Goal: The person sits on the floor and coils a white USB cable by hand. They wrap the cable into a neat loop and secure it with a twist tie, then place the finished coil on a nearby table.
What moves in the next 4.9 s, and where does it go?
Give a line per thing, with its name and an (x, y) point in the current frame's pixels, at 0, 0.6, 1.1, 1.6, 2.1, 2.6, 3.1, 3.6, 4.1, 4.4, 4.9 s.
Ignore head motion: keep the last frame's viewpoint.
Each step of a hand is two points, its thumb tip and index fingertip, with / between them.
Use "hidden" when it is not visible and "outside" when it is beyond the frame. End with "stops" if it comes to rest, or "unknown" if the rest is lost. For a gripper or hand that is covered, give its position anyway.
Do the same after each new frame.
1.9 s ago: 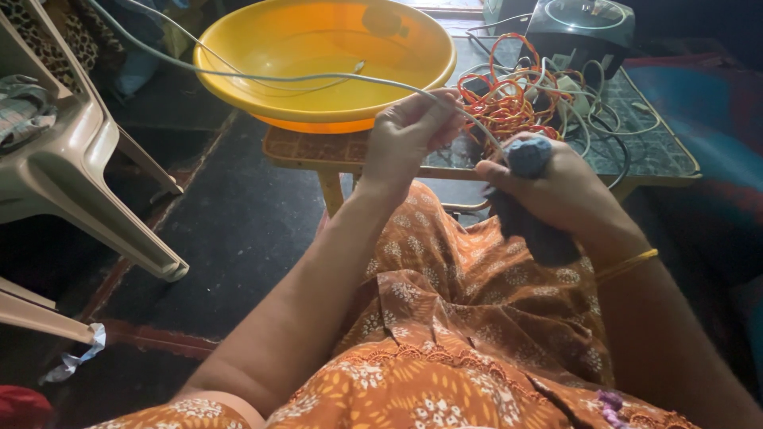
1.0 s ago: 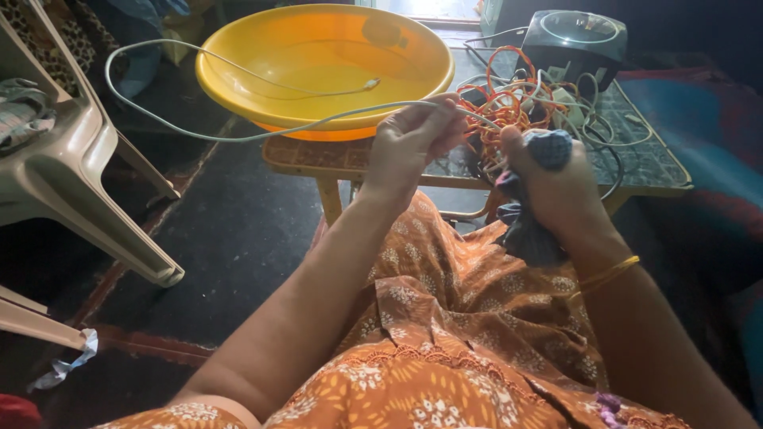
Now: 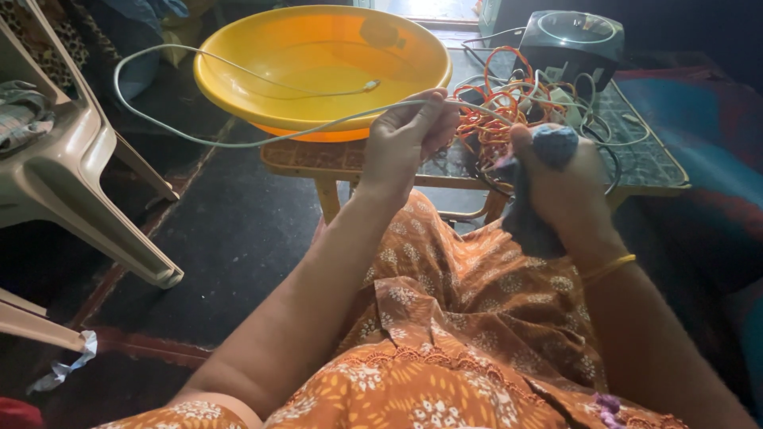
white USB cable: (244, 144) (245, 123) (277, 85) (282, 125) (282, 106) (285, 107) (285, 109) (316, 133) (327, 88) (418, 85) (391, 94)
dark blue cloth: (531, 197) (506, 147) (547, 182) (525, 189) (551, 212) (562, 220) (558, 220) (523, 184) (556, 204) (593, 117) (477, 149)
left hand: (434, 99)/(444, 94) (472, 127)/(472, 116) (421, 85)/(429, 84) (464, 115)/(473, 109) (391, 72)/(397, 64) (415, 81)/(421, 71) (399, 79)/(400, 68) (479, 122)/(486, 115) (382, 72)/(393, 70) (387, 74)/(397, 71) (441, 92)/(449, 92)
right hand: (514, 136)/(526, 148) (482, 136)/(487, 112) (519, 132)/(537, 170) (498, 143)/(506, 163) (513, 180)/(524, 188) (522, 177)/(540, 203) (528, 178)/(538, 187) (494, 141)/(502, 155) (519, 163)/(537, 176) (639, 33)/(624, 48) (447, 127)/(458, 97)

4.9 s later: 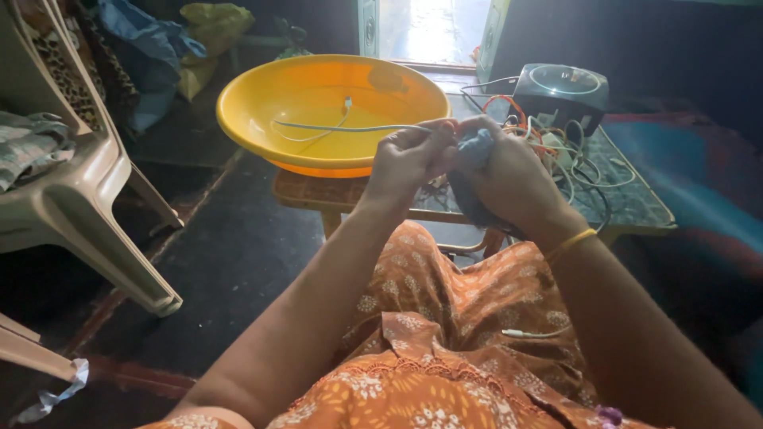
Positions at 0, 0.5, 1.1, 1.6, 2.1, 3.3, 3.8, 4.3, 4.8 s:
white USB cable: (399, 127) (437, 136) (412, 233) (461, 214) (499, 214) (461, 223) (448, 220) (459, 217) (433, 243)
dark blue cloth: (477, 179) (557, 200) (545, 173) (505, 142) (552, 113) (529, 140) (511, 152) (535, 159) (511, 145)
left hand: (444, 127)/(451, 127) (327, 92)/(341, 85) (370, 93)/(386, 82) (479, 153)/(496, 169) (477, 172)/(489, 194) (516, 147)/(513, 173) (482, 157)/(485, 166) (502, 180)/(500, 197) (487, 167)/(490, 176)
right hand: (450, 158)/(460, 133) (514, 179)/(538, 180) (546, 154)/(542, 117) (519, 75)/(499, 82) (581, 59)/(578, 56) (541, 105)/(527, 108) (549, 113)/(517, 112) (556, 105)/(546, 109) (552, 93)/(522, 96)

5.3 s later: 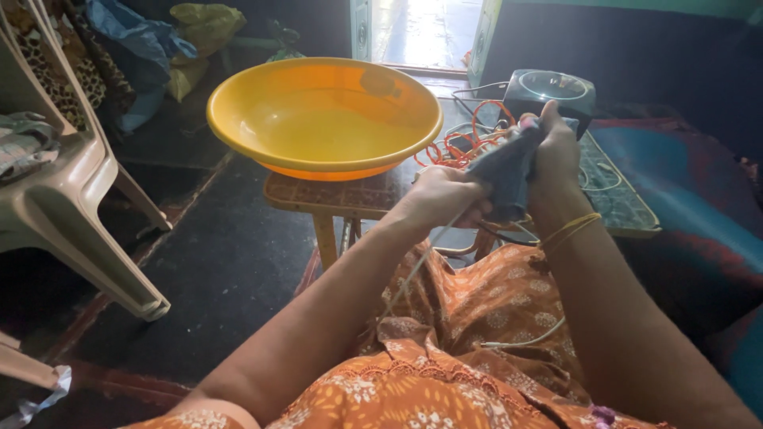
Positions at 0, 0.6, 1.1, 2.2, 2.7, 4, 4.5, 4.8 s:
white USB cable: (423, 256) (413, 250) (432, 251) (452, 301) (434, 328) (427, 283) (437, 230) (431, 236)
dark blue cloth: (510, 167) (508, 176) (521, 180) (497, 206) (489, 234) (521, 213) (520, 223) (499, 226)
left hand: (485, 187)/(486, 199) (484, 188)/(484, 200) (488, 195)/(486, 205) (466, 141)/(474, 152) (418, 113)/(436, 127) (384, 91)/(408, 87) (406, 109)/(428, 131) (456, 144)/(472, 159)
right hand: (556, 95)/(527, 116) (561, 83)/(529, 116) (598, 83)/(554, 130) (486, 133)/(473, 138) (458, 148)/(463, 178) (472, 167)/(489, 183) (467, 177)/(487, 195) (446, 183)/(455, 197)

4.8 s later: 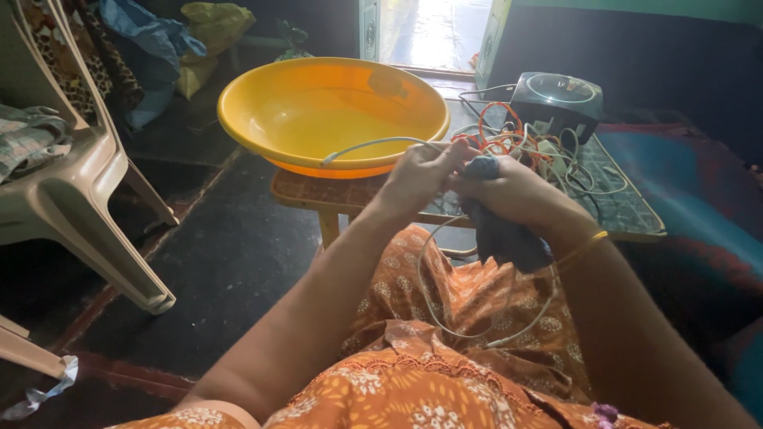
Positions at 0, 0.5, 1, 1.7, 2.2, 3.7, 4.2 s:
white USB cable: (435, 232) (439, 229) (426, 130) (435, 140) (451, 122) (443, 131) (433, 136)
dark blue cloth: (503, 224) (510, 223) (516, 220) (518, 222) (531, 216) (553, 221) (536, 220)
left hand: (463, 142)/(478, 158) (464, 145)/(473, 145) (468, 141)/(474, 140) (472, 150)/(477, 155) (432, 116)/(442, 116) (403, 115)/(411, 114) (450, 143)/(458, 140)
right hand: (452, 180)/(460, 195) (467, 175)/(473, 187) (477, 180)/(491, 194) (476, 175)/(490, 191) (488, 167)/(506, 185) (489, 183)/(508, 194) (473, 186)/(494, 195)

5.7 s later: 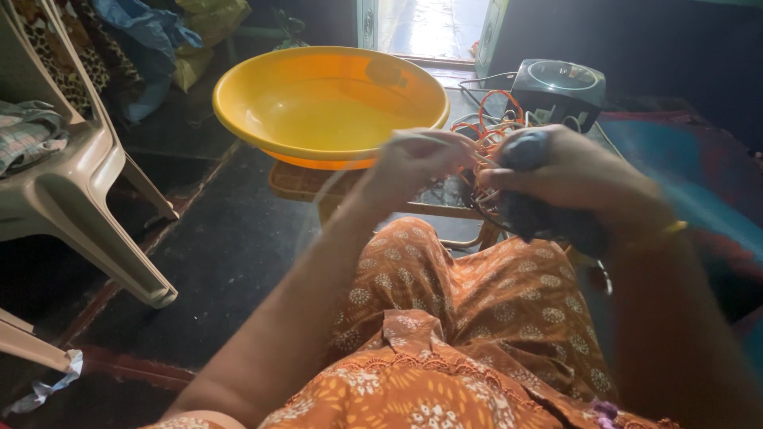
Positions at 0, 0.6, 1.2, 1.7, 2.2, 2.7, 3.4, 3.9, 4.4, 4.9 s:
white USB cable: (423, 136) (411, 122) (421, 134) (422, 120) (439, 131) (447, 138) (458, 139) (447, 120) (447, 132) (454, 135)
dark blue cloth: (539, 200) (545, 209) (519, 211) (526, 214) (543, 216) (535, 227) (539, 224) (538, 223) (538, 231) (542, 229)
left hand: (458, 154)/(470, 150) (448, 138)/(459, 131) (470, 147)/(476, 152) (444, 133)/(454, 127) (420, 120)/(429, 115) (424, 121)/(432, 118) (443, 136)/(452, 135) (432, 119)/(442, 115) (433, 123)/(441, 116) (449, 129)/(462, 123)
right hand: (489, 179)/(495, 177) (487, 175)/(516, 197) (464, 176)/(478, 180) (470, 179)/(491, 194) (484, 184)/(508, 194) (474, 186)/(499, 206) (481, 185)/(502, 196) (484, 180)/(505, 196) (483, 190)/(501, 205) (477, 195)/(506, 204)

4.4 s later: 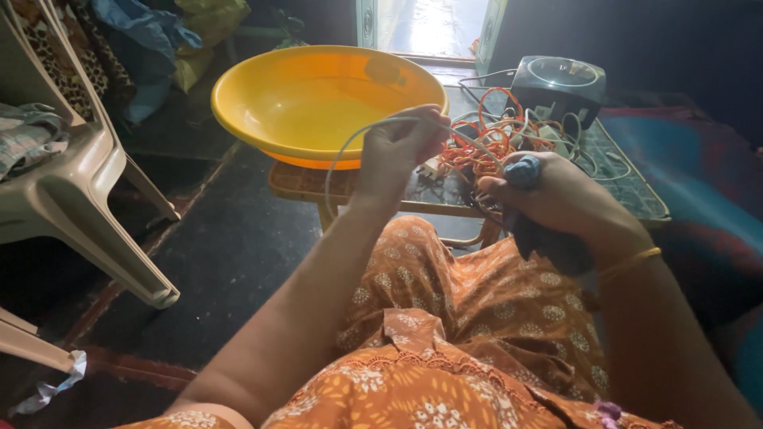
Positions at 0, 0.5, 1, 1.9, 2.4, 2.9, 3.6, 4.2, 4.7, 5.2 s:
white USB cable: (447, 127) (454, 130) (440, 134) (441, 123) (442, 125) (438, 118) (444, 121) (460, 118) (465, 117) (460, 129)
dark blue cloth: (539, 226) (543, 225) (523, 226) (527, 215) (521, 215) (522, 220) (504, 210) (581, 209) (611, 230) hidden
left hand: (433, 119)/(441, 111) (449, 125)/(461, 118) (460, 136)/(469, 132) (466, 137)/(475, 135) (466, 141)/(473, 136) (449, 123)/(456, 121) (462, 134)/(472, 134) (411, 103)/(416, 98) (465, 111)/(475, 110) (515, 180)/(521, 182)
right hand: (483, 185)/(502, 200) (478, 191)/(507, 200) (466, 195)/(491, 204) (481, 159)/(490, 181) (480, 158)/(487, 170) (492, 161)/(497, 181) (500, 152)/(491, 157) (569, 141)/(569, 154) (616, 178)/(631, 205) unknown

